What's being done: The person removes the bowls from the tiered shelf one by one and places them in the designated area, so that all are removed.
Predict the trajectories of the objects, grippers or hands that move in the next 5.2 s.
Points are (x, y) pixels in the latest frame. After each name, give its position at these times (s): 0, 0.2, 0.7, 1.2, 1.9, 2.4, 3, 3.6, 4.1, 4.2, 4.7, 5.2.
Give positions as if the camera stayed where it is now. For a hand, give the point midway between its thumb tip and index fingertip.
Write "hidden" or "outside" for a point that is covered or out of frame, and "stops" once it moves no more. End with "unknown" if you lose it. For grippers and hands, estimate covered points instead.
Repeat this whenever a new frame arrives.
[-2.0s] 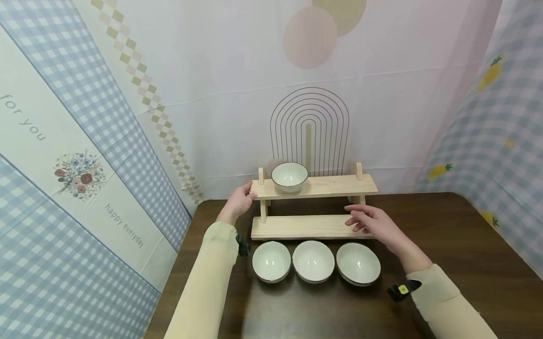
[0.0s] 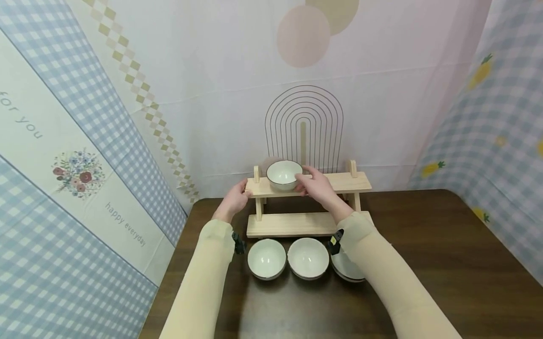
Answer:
white ceramic bowl with dark rim: (284, 175) (285, 173) (286, 171) (289, 171) (291, 171) (302, 179) (346, 200) (379, 215) (393, 228) (395, 232) (397, 241) (397, 246)
right hand: (301, 169) (300, 168) (301, 167) (303, 169) (306, 170) (316, 182) (360, 198) (392, 212) (407, 220) (407, 223) (407, 230) (407, 234)

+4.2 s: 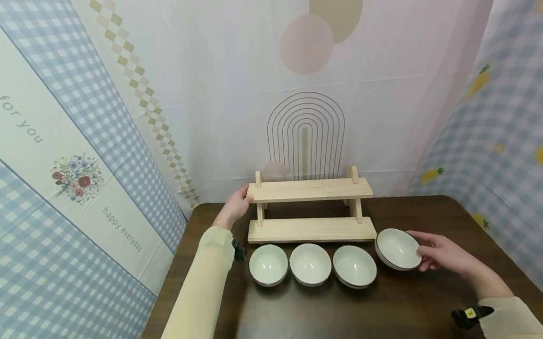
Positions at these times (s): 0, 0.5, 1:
white ceramic bowl with dark rim: (398, 250) (400, 260) (400, 265)
right hand: (412, 240) (412, 248) (411, 252)

